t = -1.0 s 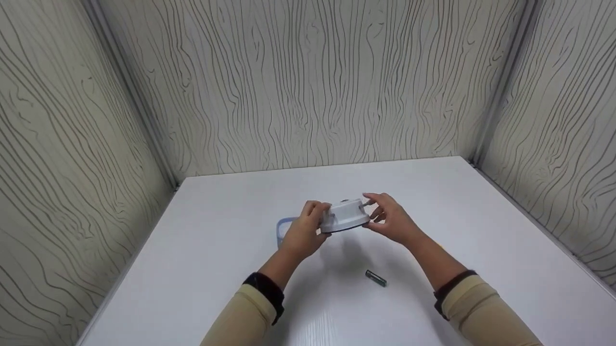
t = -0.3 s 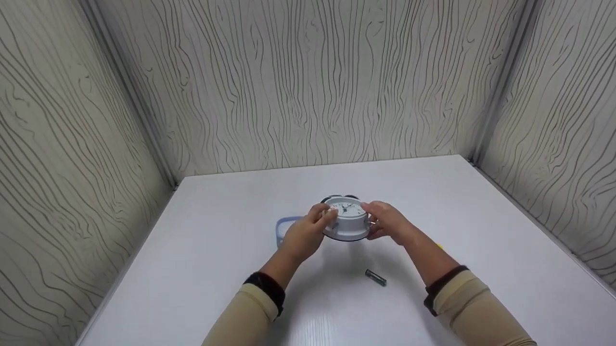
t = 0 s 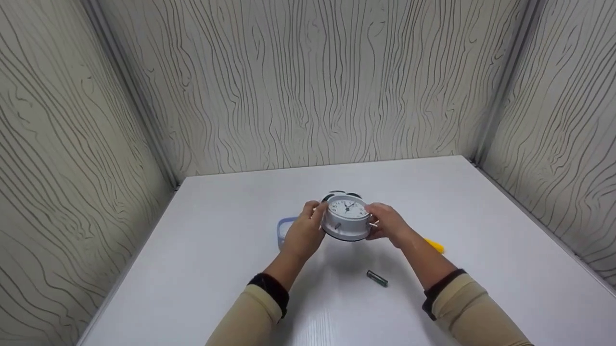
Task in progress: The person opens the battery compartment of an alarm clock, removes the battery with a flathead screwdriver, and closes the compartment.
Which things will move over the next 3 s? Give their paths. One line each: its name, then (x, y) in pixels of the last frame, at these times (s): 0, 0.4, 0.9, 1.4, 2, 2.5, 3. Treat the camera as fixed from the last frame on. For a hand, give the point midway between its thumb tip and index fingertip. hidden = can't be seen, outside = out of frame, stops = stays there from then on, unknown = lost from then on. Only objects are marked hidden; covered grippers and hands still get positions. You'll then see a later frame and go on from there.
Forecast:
white twin-bell alarm clock: (346, 216) (346, 213) (350, 213) (354, 221) (355, 226) stops
left hand: (333, 223) (343, 228) (348, 228) (351, 232) (347, 229) (347, 240) (346, 235)
right hand: (370, 218) (370, 214) (371, 214) (377, 227) stops

